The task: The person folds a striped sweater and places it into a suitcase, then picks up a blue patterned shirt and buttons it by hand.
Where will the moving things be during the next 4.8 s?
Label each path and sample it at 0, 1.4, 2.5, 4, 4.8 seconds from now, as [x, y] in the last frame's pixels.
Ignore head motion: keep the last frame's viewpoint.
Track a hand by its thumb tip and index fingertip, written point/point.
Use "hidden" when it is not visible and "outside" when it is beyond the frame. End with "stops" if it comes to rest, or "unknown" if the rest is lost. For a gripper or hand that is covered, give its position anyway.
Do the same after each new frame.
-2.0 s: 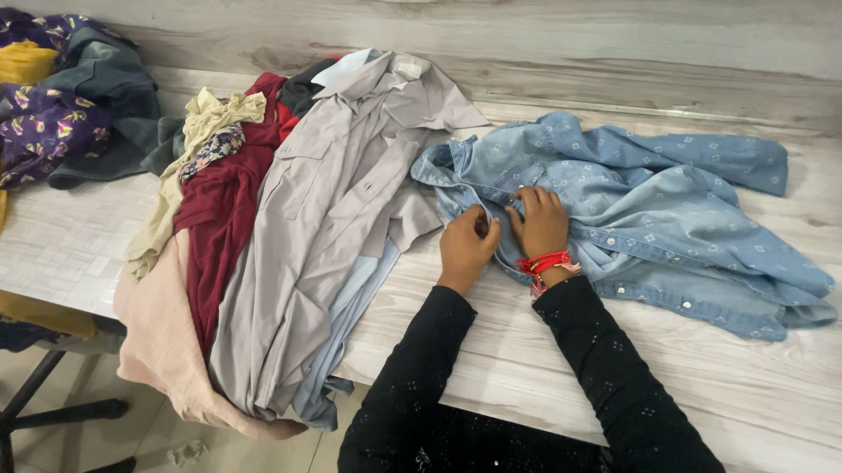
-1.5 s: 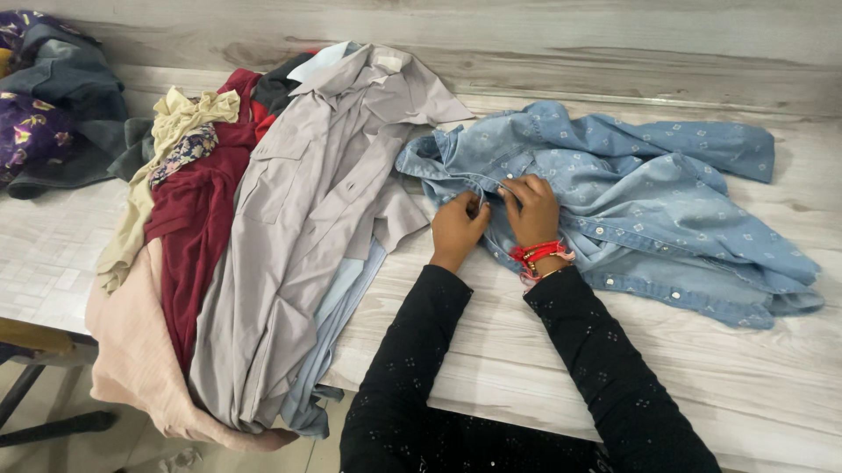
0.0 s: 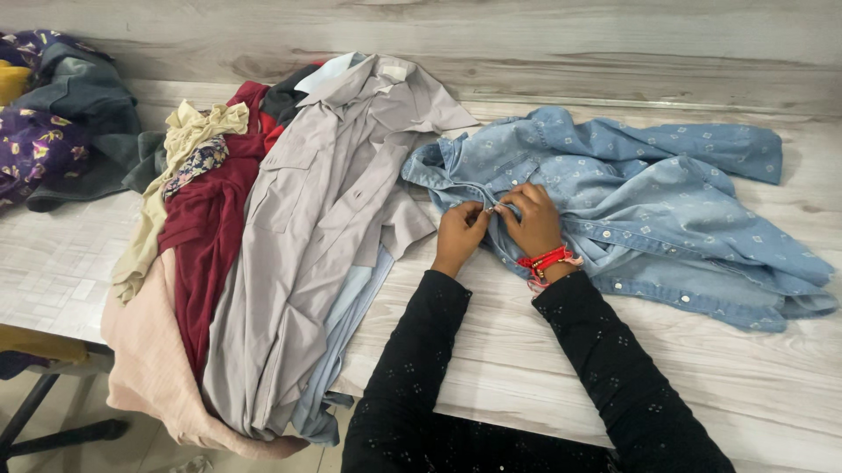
blue patterned denim shirt: [618, 212] [610, 210] [593, 219] [528, 257] [524, 253]
left hand: [489, 211]/[489, 209] [477, 213]/[489, 214] [497, 160]/[491, 170] [504, 191]/[503, 185] [505, 192]/[506, 188]
right hand: [498, 207]/[504, 202] [490, 218]/[500, 209] [579, 261]/[585, 247] [514, 196]/[521, 191] [517, 192]/[519, 187]

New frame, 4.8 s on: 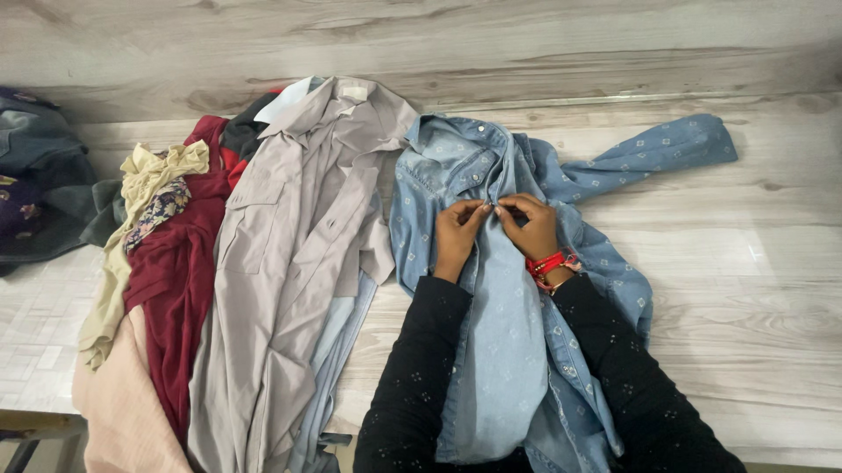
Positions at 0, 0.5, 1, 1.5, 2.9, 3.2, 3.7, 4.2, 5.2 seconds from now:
blue patterned denim shirt: [513, 267] [515, 268] [516, 267] [515, 269] [509, 240] stops
left hand: [486, 207]/[488, 203] [484, 211]/[488, 204] [489, 209]/[490, 204] [492, 269]/[474, 255] [481, 207]/[475, 202] [481, 209]/[479, 204] [477, 207]/[476, 204] [479, 210]/[478, 206] [469, 244]/[463, 242]
right hand: [499, 208]/[501, 201] [504, 209]/[501, 205] [502, 209]/[499, 207] [532, 256]/[535, 248] [494, 199]/[497, 198] [489, 205]/[492, 200] [488, 206]/[490, 202] [488, 211]/[489, 206] [507, 263]/[516, 250]

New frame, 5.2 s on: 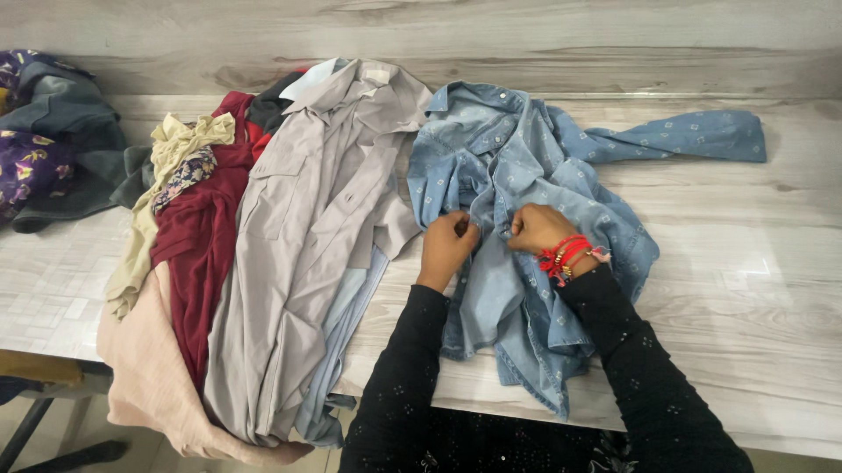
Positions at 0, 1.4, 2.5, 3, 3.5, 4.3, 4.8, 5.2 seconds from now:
left hand: [475, 224]/[469, 222] [478, 217]/[476, 209] [501, 227]/[496, 218] [494, 216]/[490, 213] [502, 221]/[492, 220] [490, 215]/[484, 210] [497, 223]/[493, 216] [496, 228]/[501, 219]
right hand: [511, 245]/[520, 233] [485, 214]/[485, 206] [548, 202]/[558, 195] [550, 221]/[562, 215] [558, 197]/[567, 196] [502, 221]/[503, 211] [508, 224]/[510, 214] [509, 236]/[497, 212]

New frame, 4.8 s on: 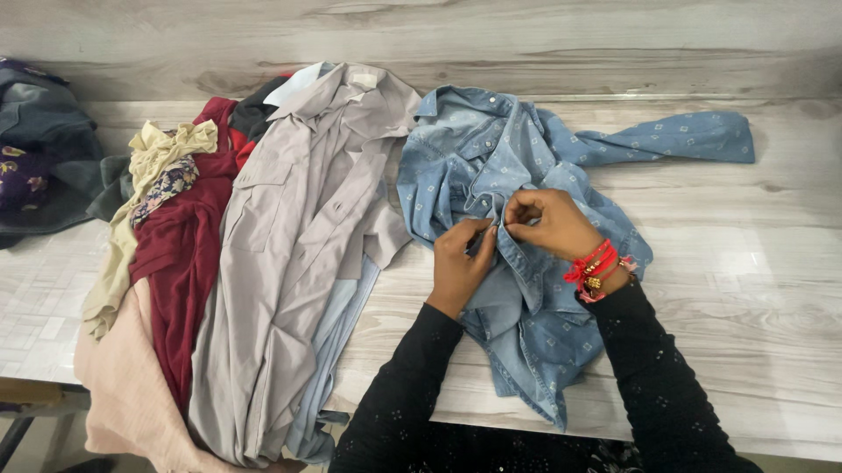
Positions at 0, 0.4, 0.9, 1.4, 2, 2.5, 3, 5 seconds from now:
blue patterned denim shirt: [517, 231] [516, 229] [518, 227] [511, 225] [514, 220] [513, 231] [505, 230] [579, 309]
left hand: [494, 228]/[490, 222] [494, 234]/[498, 225] [484, 237]/[485, 230] [494, 235]/[492, 228] [498, 240]/[482, 234] [431, 214]/[420, 188] [450, 214]/[440, 197] [516, 306]/[532, 277]
right hand: [506, 230]/[507, 219] [507, 241]/[494, 218] [498, 240]/[496, 225] [498, 240]/[493, 224] [494, 243]/[492, 230] [668, 176]/[675, 160] [544, 230]/[528, 224] [768, 190]/[819, 144]

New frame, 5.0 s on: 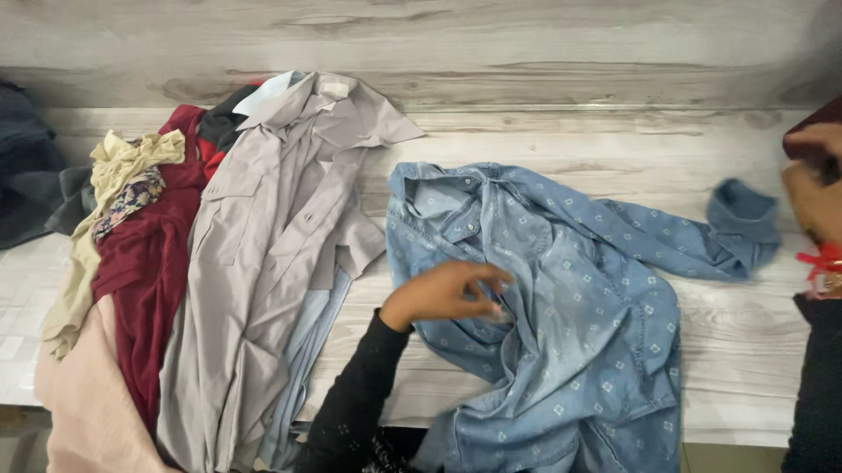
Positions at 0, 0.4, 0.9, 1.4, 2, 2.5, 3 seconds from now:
blue patterned denim shirt: [553, 309] [555, 300] [577, 233] [598, 4] [524, 202] [497, 243] [487, 237]
left hand: [493, 307]/[508, 279] [454, 154]/[462, 141] [450, 157]/[449, 142] [350, 45]/[352, 18] [473, 288]/[488, 266] [363, 342]/[348, 338] [406, 271]/[406, 243]
right hand: [722, 194]/[766, 152] [614, 363]/[613, 263] [649, 191]/[652, 168] unknown

